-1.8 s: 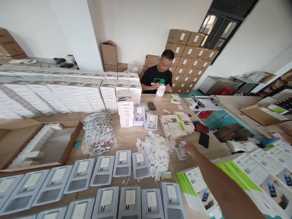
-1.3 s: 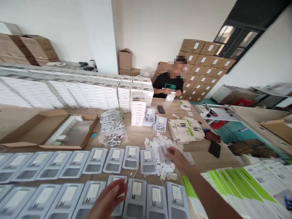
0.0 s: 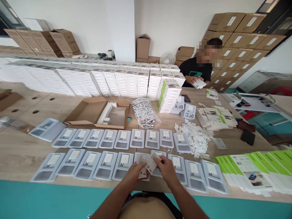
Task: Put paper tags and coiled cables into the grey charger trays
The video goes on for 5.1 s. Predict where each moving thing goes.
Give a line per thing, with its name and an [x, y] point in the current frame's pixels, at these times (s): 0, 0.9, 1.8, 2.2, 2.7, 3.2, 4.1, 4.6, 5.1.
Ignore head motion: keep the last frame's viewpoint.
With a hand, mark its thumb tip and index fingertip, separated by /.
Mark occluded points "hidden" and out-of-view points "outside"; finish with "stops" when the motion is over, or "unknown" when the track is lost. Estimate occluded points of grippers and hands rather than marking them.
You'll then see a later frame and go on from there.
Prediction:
stack of white paper tags: [142, 167] [136, 158] [140, 157] [143, 158] [144, 164] [141, 163] [143, 158] [144, 159] [144, 164]
white paper tag: [152, 162] [148, 158] [149, 168] [149, 171] [161, 170] [157, 169] hidden hidden [158, 168]
white paper tag: hidden hidden hidden hidden hidden hidden [153, 168] [151, 169] [179, 175]
left hand: [147, 161]/[148, 163] [142, 153]/[144, 154] [149, 162]/[146, 158] [149, 164]/[146, 162] [149, 161]/[150, 163] [146, 160]/[145, 159] [151, 162]/[150, 160] [150, 163]/[148, 161] [148, 162]/[151, 160]
right hand: [155, 157]/[154, 160] [151, 158]/[150, 159] [150, 162]/[150, 164] [151, 166]/[152, 169] [165, 168]/[164, 170] [161, 166]/[161, 165] [157, 165]/[153, 162] [152, 164]/[152, 169] [183, 172]/[181, 172]

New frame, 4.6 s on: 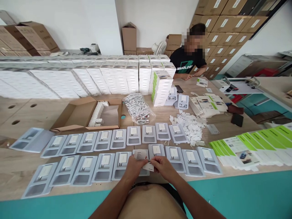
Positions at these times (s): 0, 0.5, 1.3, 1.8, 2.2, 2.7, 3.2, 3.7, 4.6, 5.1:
stack of white paper tags: [141, 156] [142, 161] [144, 162] [142, 162] [142, 161] [141, 160] [145, 161] [147, 161] [145, 159] [148, 161]
white paper tag: [149, 166] [176, 166] hidden hidden hidden hidden [173, 166] stops
white paper tag: hidden hidden hidden [150, 162] [151, 163] [151, 168] [153, 170] [191, 168] [191, 166] [194, 168]
left hand: [148, 160]/[146, 158] [146, 159]/[148, 157] [150, 159]/[151, 159] [147, 157]/[149, 159] [150, 160]/[150, 159] [149, 161]/[149, 163] [153, 164]/[152, 167] [151, 161]/[152, 158] [149, 157]/[149, 157] [152, 158]/[152, 158]
right hand: [149, 160]/[150, 166] [180, 162]/[179, 163] [159, 158]/[160, 159] [154, 159]/[151, 158] [158, 158]/[152, 155] [152, 160]/[153, 166] [157, 165]/[156, 168] [199, 170]/[197, 168] [195, 166]/[188, 162] [158, 161]/[158, 156]

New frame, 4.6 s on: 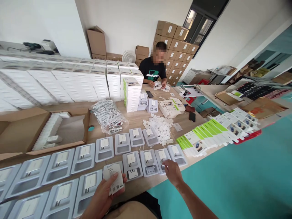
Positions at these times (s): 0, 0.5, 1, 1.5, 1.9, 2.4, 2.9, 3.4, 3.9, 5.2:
stack of white paper tags: [115, 178] [118, 180] [106, 180] [105, 176] [108, 176] [118, 184] [142, 174] [162, 165] [146, 173] [105, 185]
white paper tag: hidden hidden [119, 181] [120, 181] [120, 183] [158, 168] [178, 160] [179, 161] stops
white paper tag: hidden hidden hidden hidden hidden hidden hidden hidden [155, 169] [118, 192]
left hand: [119, 174]/[120, 173] [122, 174]/[123, 173] [113, 176]/[116, 173] [117, 178]/[116, 175] [117, 176]/[117, 180] [127, 183]/[126, 187] unknown
right hand: [166, 166]/[161, 165] [129, 176]/[129, 169] [122, 172]/[124, 171] [124, 172]/[122, 171] [120, 176]/[122, 181] [162, 167]/[161, 166] [182, 159]/[180, 160] [179, 157]/[178, 159] [157, 165]/[155, 165] [120, 188]/[124, 189]

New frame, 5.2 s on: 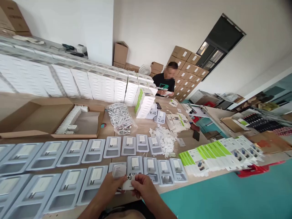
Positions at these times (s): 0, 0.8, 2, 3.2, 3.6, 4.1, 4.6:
stack of white paper tags: [119, 174] [137, 169] [121, 164] [120, 164] [118, 164] [117, 161] [117, 166]
white paper tag: [129, 183] [156, 145] [157, 150] stops
white paper tag: hidden hidden [133, 173] [128, 174] [143, 146] stops
left hand: [129, 175]/[127, 179] [142, 167]/[140, 166] [126, 161]/[126, 159] [128, 165]/[126, 168] [122, 159]/[123, 162] [122, 156]/[122, 159] [124, 162]/[124, 162]
right hand: [131, 181]/[133, 183] [159, 149]/[159, 148] [130, 162]/[129, 157] [131, 167]/[132, 169] [145, 145]/[146, 146] [147, 146]/[148, 144] [128, 162]/[127, 162]

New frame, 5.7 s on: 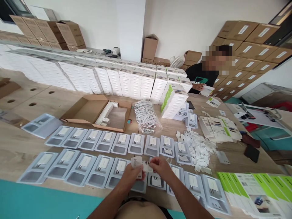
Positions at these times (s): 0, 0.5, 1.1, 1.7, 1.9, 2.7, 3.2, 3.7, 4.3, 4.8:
stack of white paper tags: [137, 165] [132, 163] [136, 167] [137, 171] [139, 175] [156, 180] [139, 169] [103, 165] [98, 165] [108, 169]
white paper tag: [147, 166] [152, 149] stops
white paper tag: hidden hidden [145, 165] [147, 176] [147, 178] [162, 186] [147, 181] [135, 151] stops
left hand: [144, 165]/[144, 169] [136, 159]/[138, 161] [142, 164]/[143, 164] [146, 171]/[145, 170] [145, 172]/[146, 171] [163, 178]/[160, 176] [150, 172]/[146, 172] [111, 160]/[111, 165] [100, 161]/[105, 161] [114, 164]/[117, 164]
right hand: [150, 162]/[150, 163] [153, 151]/[154, 149] [146, 166]/[147, 166] [152, 175]/[145, 173] [150, 176]/[145, 174] [171, 182]/[162, 181] [152, 171]/[151, 176] [136, 150]/[135, 152] [137, 148]/[137, 148] [119, 167]/[120, 167]

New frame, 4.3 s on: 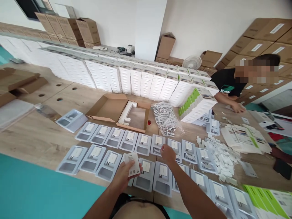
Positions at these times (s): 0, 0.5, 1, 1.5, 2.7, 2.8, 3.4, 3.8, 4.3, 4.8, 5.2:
stack of white paper tags: [132, 164] [143, 170] [122, 158] [119, 153] [117, 146] [115, 148] [115, 151] [114, 148] [115, 151] [106, 149] [98, 147]
white paper tag: hidden [150, 169] [129, 168] [125, 165] [140, 148] stops
white paper tag: hidden hidden hidden hidden hidden hidden [122, 160] [123, 160] [121, 166] [124, 149] [126, 145]
left hand: [135, 161]/[137, 161] [149, 165]/[149, 165] [128, 161]/[130, 163] [125, 158]/[125, 159] [119, 144]/[121, 145] [119, 144]/[122, 145] [119, 153]/[122, 152] [120, 156]/[120, 154] [122, 159]/[121, 157] [112, 149]/[112, 150] [102, 144]/[105, 146]
right hand: [162, 151]/[161, 151] [153, 169]/[153, 169] [134, 169]/[130, 162] [127, 160]/[128, 164] [134, 144]/[137, 148] [129, 144]/[131, 148] [125, 157]/[122, 154] [132, 157]/[129, 152] [125, 158]/[124, 164] [127, 149]/[126, 151] [128, 146]/[128, 145]

